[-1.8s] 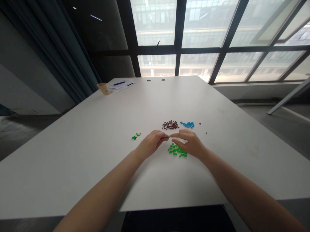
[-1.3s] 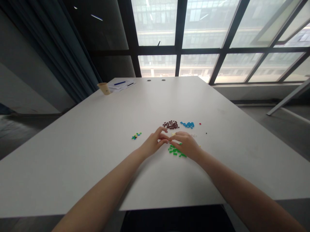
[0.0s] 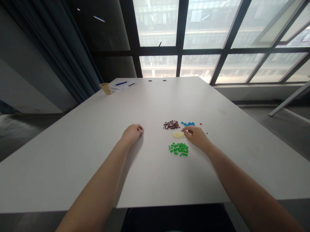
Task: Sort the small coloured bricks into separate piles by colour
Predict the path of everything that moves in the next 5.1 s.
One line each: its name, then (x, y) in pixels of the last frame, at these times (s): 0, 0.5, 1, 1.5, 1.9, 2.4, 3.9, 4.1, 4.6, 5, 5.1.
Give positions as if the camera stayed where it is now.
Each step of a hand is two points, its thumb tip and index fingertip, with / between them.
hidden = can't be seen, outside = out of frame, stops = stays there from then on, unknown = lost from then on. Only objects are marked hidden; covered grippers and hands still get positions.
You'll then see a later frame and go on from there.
small green brick: hidden (152, 130) (167, 136) (169, 137) (171, 138) (188, 145) hidden hidden hidden hidden hidden
tiny pale pink brick: hidden hidden hidden hidden hidden hidden (161, 131) (169, 134) (169, 136) (172, 137) (172, 137)
left hand: (142, 133)/(143, 131) (154, 130)/(152, 130) (168, 139)/(164, 137) (169, 138)/(168, 137) (171, 139)/(169, 137) (157, 128)/(156, 128) (161, 130)/(160, 129) (168, 135)/(166, 133) (170, 138)/(168, 136) (172, 140)/(170, 138) (173, 140)/(170, 137)
right hand: (186, 132)/(181, 132) (190, 127)/(186, 127) (188, 127)/(185, 127) (173, 140)/(170, 137) (174, 139)/(172, 138) (189, 146)/(187, 146) (186, 132)/(187, 136) (183, 131)/(183, 135) (177, 137)/(175, 135) (175, 138)/(173, 139) (175, 138)/(173, 139)

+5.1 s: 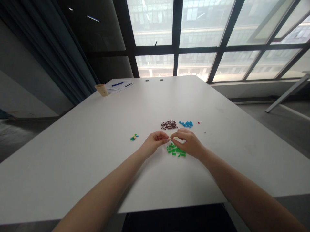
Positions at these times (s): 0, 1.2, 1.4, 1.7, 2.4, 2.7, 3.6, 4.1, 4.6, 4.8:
small blue brick: (138, 136) (138, 136) (138, 136) (138, 136) (138, 136) (143, 136) (166, 137) (168, 140) (194, 126) (194, 126)
left hand: (171, 141)/(168, 138) (145, 121)/(143, 120) (145, 122)/(143, 121) (141, 121)/(140, 120) (137, 137)/(138, 136) (141, 133)/(141, 133) (164, 136)/(163, 133) (167, 139)/(165, 133) (165, 138)/(166, 129) (162, 135)/(162, 127)
right hand: (173, 139)/(171, 140) (185, 134)/(181, 133) (185, 135)/(182, 135) (186, 135)/(183, 135) (187, 132)/(185, 133) (186, 131)/(185, 132) (176, 135)/(172, 134) (170, 142)/(168, 140) (195, 127)/(195, 125) (195, 126)/(194, 124)

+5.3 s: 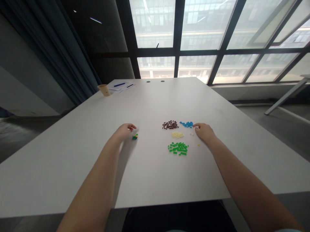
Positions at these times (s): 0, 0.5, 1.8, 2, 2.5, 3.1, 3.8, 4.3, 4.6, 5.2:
small green brick: (137, 135) (137, 134) (164, 135) (166, 137) (167, 139) (169, 142) (168, 143) hidden hidden hidden
left hand: (133, 131)/(136, 129) (138, 135)/(138, 135) (164, 136)/(161, 131) (166, 138)/(163, 133) (169, 141)/(165, 136) (163, 132)/(159, 131) (147, 123)/(144, 123) (138, 126)/(138, 127) (132, 138)/(134, 136) (135, 139)/(140, 137)
right hand: (197, 128)/(193, 127) (195, 126)/(193, 126) (183, 128)/(179, 127) (172, 140)/(169, 136) (170, 141)/(168, 141) (173, 142)/(168, 143) (174, 143)/(169, 145) (176, 141)/(170, 143) (175, 142)/(170, 144) (179, 137)/(174, 139)

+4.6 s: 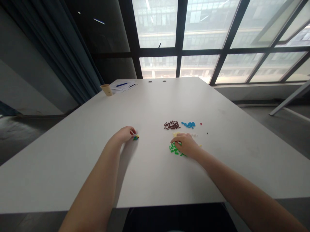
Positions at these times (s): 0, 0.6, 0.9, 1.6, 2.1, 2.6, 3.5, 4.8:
thin green brick: hidden (138, 137) (139, 136) (154, 133) (169, 136) (171, 136) (181, 140) hidden
left hand: (133, 138)/(135, 136) (136, 139)/(141, 137) (136, 137)/(140, 136) (153, 135)/(153, 133) (166, 137)/(167, 137) (168, 138)/(170, 136) (160, 131)/(162, 131) (143, 138)/(142, 139)
right hand: (177, 142)/(172, 144) (180, 138)/(175, 139) (180, 138)/(175, 139) (179, 138)/(173, 138) (172, 139)/(171, 138) (173, 137)/(172, 137) (183, 139)/(182, 140) (189, 138)/(183, 140)

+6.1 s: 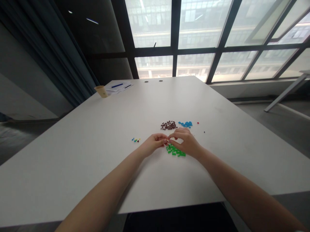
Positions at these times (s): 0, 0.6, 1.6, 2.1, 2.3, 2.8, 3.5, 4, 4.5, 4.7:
small yellow brick: (139, 139) (139, 139) (139, 139) (140, 139) (151, 134) (164, 141) (180, 138) (198, 144) stops
left hand: (169, 141)/(169, 141) (170, 140)/(172, 138) (138, 127)/(139, 127) (142, 139)/(141, 139) (152, 134)/(151, 134) (163, 141)/(161, 134) (164, 140)/(163, 134) (162, 138)/(161, 131) (137, 134)/(137, 134) (133, 140)/(136, 139)
right hand: (170, 141)/(169, 140) (169, 141)/(169, 141) (187, 133)/(184, 133) (186, 131)/(184, 131) (186, 128)/(185, 130) (174, 138)/(170, 137) (181, 137)/(180, 139) (199, 143)/(197, 144) (202, 142)/(196, 145) (201, 137)/(196, 140)

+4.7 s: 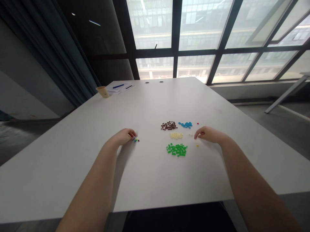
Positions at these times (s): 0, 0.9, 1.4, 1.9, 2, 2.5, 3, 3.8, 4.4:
small cream brick: hidden (138, 134) (164, 133) (167, 136) (167, 136) (168, 140) (183, 134) hidden hidden
left hand: (133, 139)/(136, 138) (138, 134)/(138, 135) (163, 134)/(164, 132) (165, 138)/(164, 135) (165, 138)/(163, 135) (167, 139)/(165, 134) (168, 140)/(166, 131) (139, 126)/(140, 127) (134, 142)/(135, 141)
right hand: (200, 137)/(195, 140) (198, 136)/(193, 139) (181, 133)/(176, 133) (174, 136)/(171, 136) (173, 138)/(169, 137) (169, 142)/(166, 142) (184, 134)/(183, 133) (186, 135)/(184, 136) (190, 137)/(184, 137)

